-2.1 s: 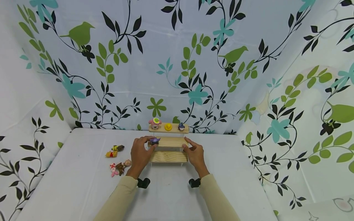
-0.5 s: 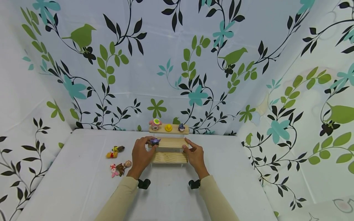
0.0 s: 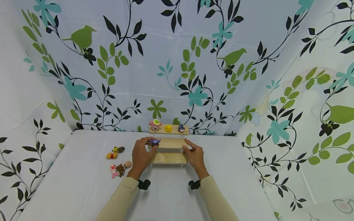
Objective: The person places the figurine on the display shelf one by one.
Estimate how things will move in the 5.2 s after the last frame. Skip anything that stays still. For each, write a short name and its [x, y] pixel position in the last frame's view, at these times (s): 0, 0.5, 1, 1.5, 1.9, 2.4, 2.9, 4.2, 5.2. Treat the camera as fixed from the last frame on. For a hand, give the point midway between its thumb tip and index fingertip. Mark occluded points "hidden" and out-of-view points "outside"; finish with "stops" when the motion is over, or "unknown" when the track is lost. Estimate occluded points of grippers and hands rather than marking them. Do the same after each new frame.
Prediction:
yellow and dark green figurine: [118, 149] [118, 149] [118, 149] [118, 149] [118, 149] [118, 149] [118, 149] [120, 149] [130, 149]
left hand: [153, 142] [153, 142] [153, 142] [153, 142] [153, 142] [153, 141] [142, 140] [112, 146] [128, 147]

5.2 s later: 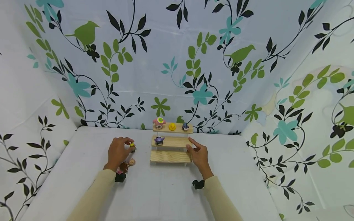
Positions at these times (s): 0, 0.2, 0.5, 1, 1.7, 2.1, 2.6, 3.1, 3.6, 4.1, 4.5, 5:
yellow and dark green figurine: [133, 147] [133, 147] [133, 148] [134, 144] [146, 136] [158, 136] [168, 139] [169, 140] stops
left hand: [131, 145] [132, 145] [131, 145] [132, 141] [144, 133] [157, 132] [167, 136] [169, 136] [170, 136] [172, 138] [172, 138] [168, 136]

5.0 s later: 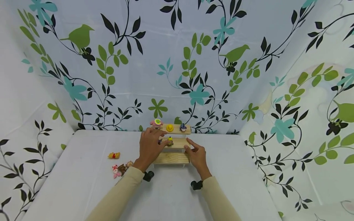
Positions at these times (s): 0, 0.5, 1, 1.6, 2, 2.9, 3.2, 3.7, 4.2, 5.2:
yellow bear figurine with red shirt: [114, 155] [114, 155] [114, 155] [114, 155] [115, 156] [119, 154] [121, 155] [124, 150] [131, 145] [150, 138]
left hand: [165, 137] [149, 137] [131, 140] [111, 145] [109, 151] [119, 152] [121, 154] [122, 148] [129, 143] [147, 136]

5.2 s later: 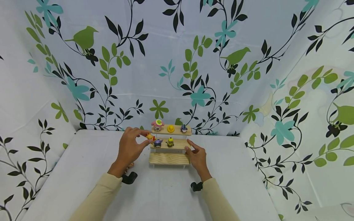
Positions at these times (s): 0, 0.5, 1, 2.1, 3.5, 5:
yellow bear figurine with red shirt: [151, 138] [164, 138] [174, 140] [182, 143] stops
left hand: [149, 136] [161, 136] [171, 138] [181, 141] [170, 137] [170, 140]

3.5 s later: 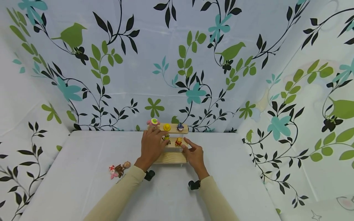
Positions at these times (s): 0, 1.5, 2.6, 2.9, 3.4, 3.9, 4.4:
left hand: [166, 136] [166, 139] [167, 139] [167, 138] [162, 139] [141, 140] [121, 151]

